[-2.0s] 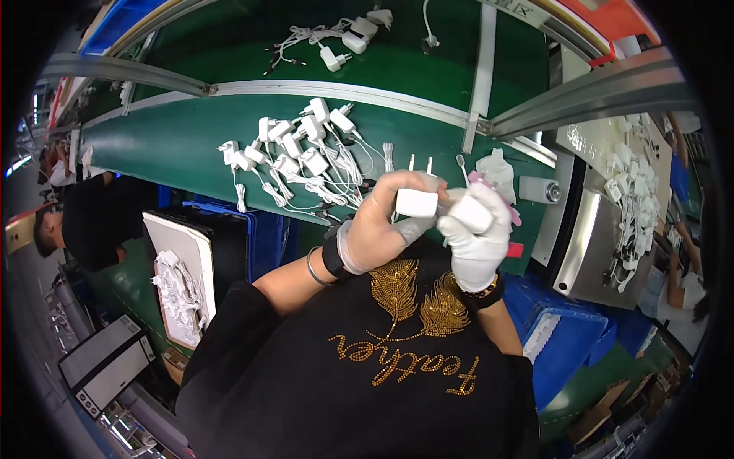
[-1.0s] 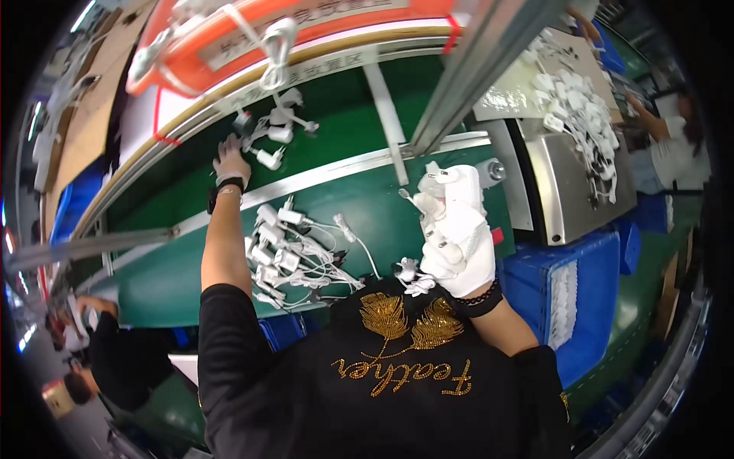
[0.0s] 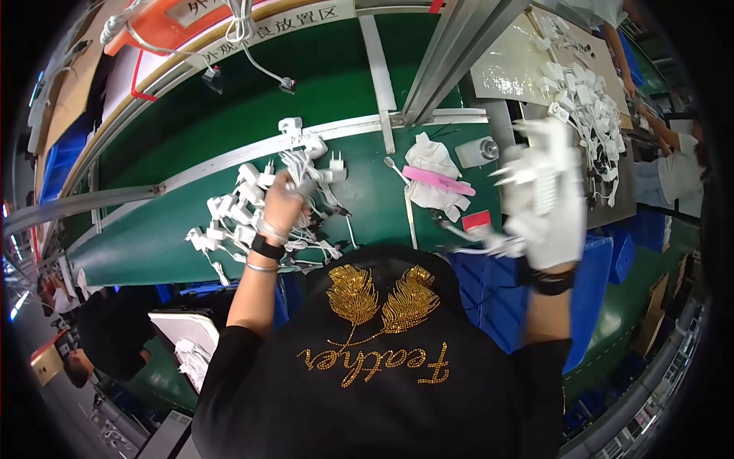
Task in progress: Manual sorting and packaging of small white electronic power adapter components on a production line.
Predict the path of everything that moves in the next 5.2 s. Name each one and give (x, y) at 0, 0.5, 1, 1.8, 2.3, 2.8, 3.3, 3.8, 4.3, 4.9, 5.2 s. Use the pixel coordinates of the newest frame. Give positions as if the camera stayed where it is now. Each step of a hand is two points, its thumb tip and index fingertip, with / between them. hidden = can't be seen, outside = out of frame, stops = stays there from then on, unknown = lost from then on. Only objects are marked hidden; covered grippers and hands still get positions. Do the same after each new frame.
bunch of white power adapters: (307, 163) (315, 183) (313, 188) hidden hidden hidden hidden hidden hidden hidden hidden
white power adapter with cord: hidden hidden hidden (252, 176) (211, 216) (289, 183) (308, 197) (319, 208) (322, 220) (326, 224) (309, 220)
white power adapter with cord: hidden hidden (336, 198) (336, 198) (307, 169) (367, 170) (382, 177) (376, 193) (385, 201) (363, 202) (345, 198)
left hand: (310, 179)/(301, 175) (322, 228)/(310, 218) (304, 205)/(284, 187) (264, 186)/(266, 165) (230, 227)/(197, 199) (308, 210)/(269, 152) (328, 222)/(291, 168) (334, 226)/(305, 180) (343, 241)/(314, 201) (365, 236)/(304, 173) (370, 226)/(298, 170)
right hand: (569, 152)/(529, 139) (619, 131)/(625, 117) (465, 210)/(477, 191) (327, 177)/(317, 156) (305, 186)/(290, 169) (368, 193)/(363, 144) (379, 176)/(370, 147) (353, 226)/(362, 162) (361, 236)/(361, 182) (346, 246)/(366, 143) (282, 284)/(287, 176)

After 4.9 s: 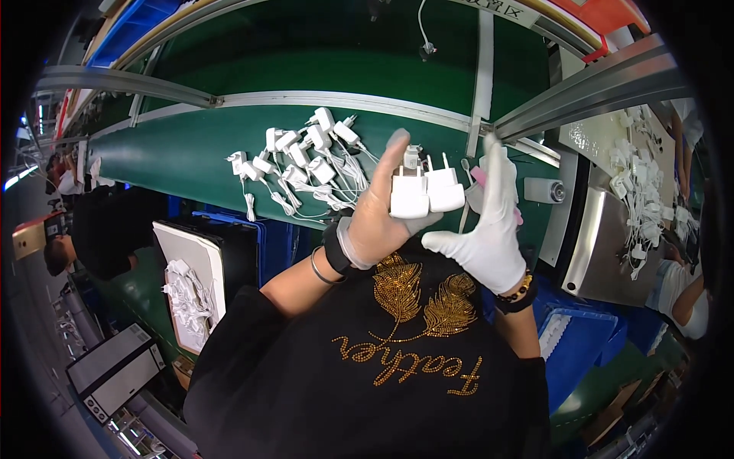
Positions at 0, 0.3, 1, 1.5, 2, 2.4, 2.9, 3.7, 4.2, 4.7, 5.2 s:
white power adapter with cord: (409, 196) (396, 186) (360, 160) (306, 146) (391, 192) (386, 195) (417, 237) (419, 243) stops
white power adapter with cord: (445, 190) (431, 180) (395, 156) (330, 164) (420, 209) (415, 211) (432, 271) (438, 285) stops
small thin metal tool: hidden hidden hidden hidden hidden (446, 207) (460, 221) (441, 247) stops
left hand: (440, 223)/(408, 139) (445, 215)/(407, 133) (404, 184)/(356, 109) (322, 175)/(321, 90) (420, 228)/(404, 143) (413, 230)/(406, 147) (423, 279)/(450, 217) (432, 285)/(458, 210) stops
right hand: (429, 224)/(489, 138) (350, 238)/(401, 133) (561, 217)/(560, 205) (499, 242)/(497, 231) (463, 220)/(467, 211) (456, 215)/(457, 206) (471, 227)/(462, 198) (442, 257)/(433, 229) stops

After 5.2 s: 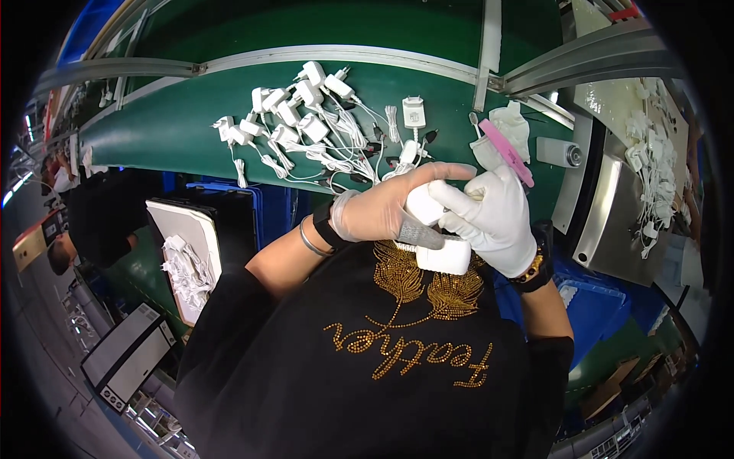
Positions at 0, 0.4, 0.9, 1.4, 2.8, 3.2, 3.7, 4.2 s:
white power adapter with cord: (425, 204) (421, 188) (395, 146) (409, 149) (422, 150) (410, 148) (416, 147) (423, 159)
white power adapter with cord: (444, 256) (444, 238) (445, 167) (454, 159) (457, 155) (444, 151) (455, 149) (462, 157)
small clear plastic bottle: (559, 153) (559, 153) (559, 153) (559, 153) (563, 153) (603, 164) (562, 151) (562, 151)
left hand: (443, 251)/(471, 174) (440, 237)/(459, 155) (432, 177)/(411, 103) (441, 169)/(431, 126) (451, 181)/(445, 128) (442, 176)/(433, 126) (451, 181)/(441, 119) (456, 192)/(452, 131)
right hand: (443, 221)/(436, 191) (466, 188)/(465, 157) (460, 174)/(466, 131) (470, 136)/(460, 128) (556, 152)/(580, 149) (592, 161)/(600, 160) (558, 155)/(579, 145) (454, 209)/(456, 158)

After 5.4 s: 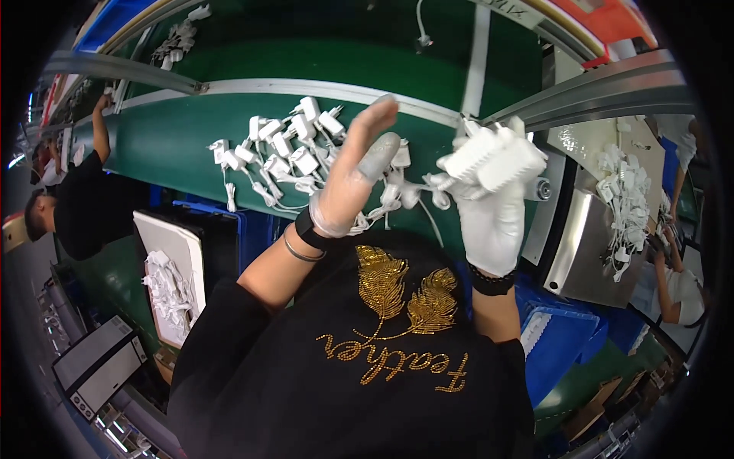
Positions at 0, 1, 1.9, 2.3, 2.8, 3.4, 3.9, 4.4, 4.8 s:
white power adapter with cord: (474, 153) (556, 192) hidden hidden hidden hidden hidden hidden hidden
white power adapter with cord: (510, 165) (551, 228) hidden hidden hidden hidden hidden hidden hidden
white power adapter with cord: (400, 155) (331, 115) (352, 166) (366, 171) (356, 172) (376, 193) (360, 185) (443, 178) (497, 177)
white power adapter with cord: (392, 193) (392, 193) (392, 193) (401, 190) (416, 184) (435, 196) (403, 194) (438, 196) (476, 209)
left hand: (402, 145)/(388, 102) (348, 129)/(354, 104) (367, 189)/(356, 141) (380, 201)/(367, 138) (371, 197)/(356, 145) (394, 212)/(381, 170) (363, 170)/(372, 161) (412, 198)/(418, 159) (319, 114)/(293, 99)
right hand: (498, 181)/(501, 120) (567, 210)/(529, 172) (423, 196)/(446, 163) (389, 195)/(401, 160) (390, 216)/(418, 148) (411, 216)/(430, 171) (394, 208)/(419, 162) (415, 199)/(455, 147) (513, 177)/(452, 158)

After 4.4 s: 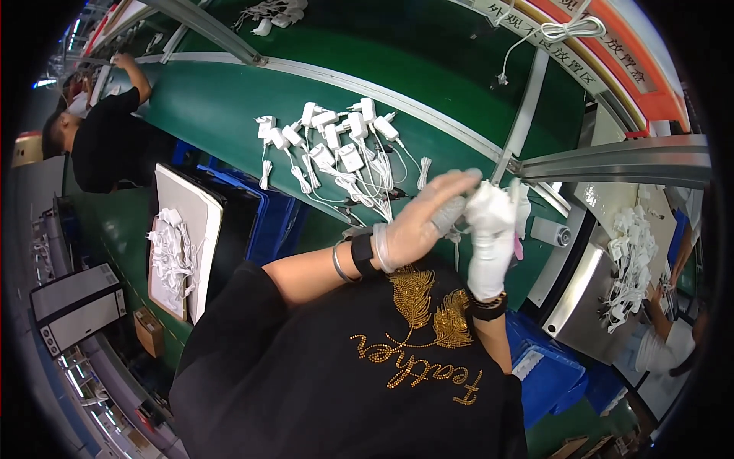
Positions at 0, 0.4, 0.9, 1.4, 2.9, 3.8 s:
white power adapter with cord: (491, 204) (536, 215) (549, 222) (564, 231) hidden hidden
white power adapter with cord: (487, 218) (514, 237) (541, 255) (546, 258) hidden hidden
white power adapter with cord: (367, 110) (367, 110) (393, 114) (430, 154) (404, 178) (429, 186)
white power adapter with cord: (387, 127) (387, 127) (387, 127) (387, 127) (427, 142) (471, 205)
left hand: (462, 214)/(473, 181) (376, 116)/(353, 94) (393, 112)/(385, 97) (402, 136)/(429, 143) (419, 212)/(412, 156) (438, 220)/(431, 165)
right hand: (467, 215)/(506, 179) (549, 218)/(504, 188) (541, 242)/(522, 232) (562, 247)/(545, 226) (415, 157)/(431, 127) (441, 227)/(462, 186)

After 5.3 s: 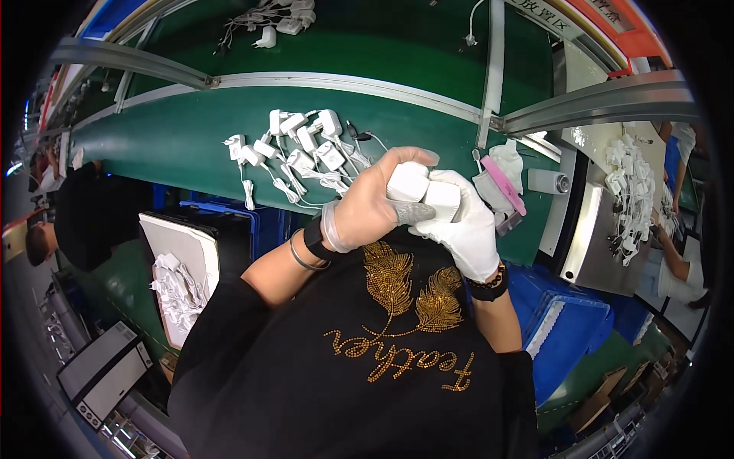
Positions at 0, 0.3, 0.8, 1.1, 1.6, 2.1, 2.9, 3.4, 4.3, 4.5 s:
white power adapter with cord: (407, 182) (406, 180) (425, 202) (428, 203) (429, 205) (425, 198) (421, 183) (422, 177) (494, 165) (495, 186)
white power adapter with cord: (442, 200) (441, 194) (471, 196) (472, 196) (468, 200) (469, 194) (455, 184) (447, 176) (460, 167) (460, 177)
left hand: (434, 214)/(431, 158) (435, 213)/(428, 154) (452, 223)/(451, 170) (453, 222)/(455, 177) (449, 217)/(455, 177) (451, 217)/(442, 165) (451, 216)/(434, 154) (450, 206)/(433, 151) (345, 38)/(335, 8) (307, 25)/(307, 12)
right hand: (418, 229)/(432, 175) (412, 219)/(433, 167) (449, 214)/(464, 163) (485, 174)/(474, 153) (480, 175)/(468, 165) (487, 176)/(473, 151) (471, 176)/(453, 169) (457, 177)/(455, 160) (496, 184)/(489, 149) (518, 203)/(477, 169)

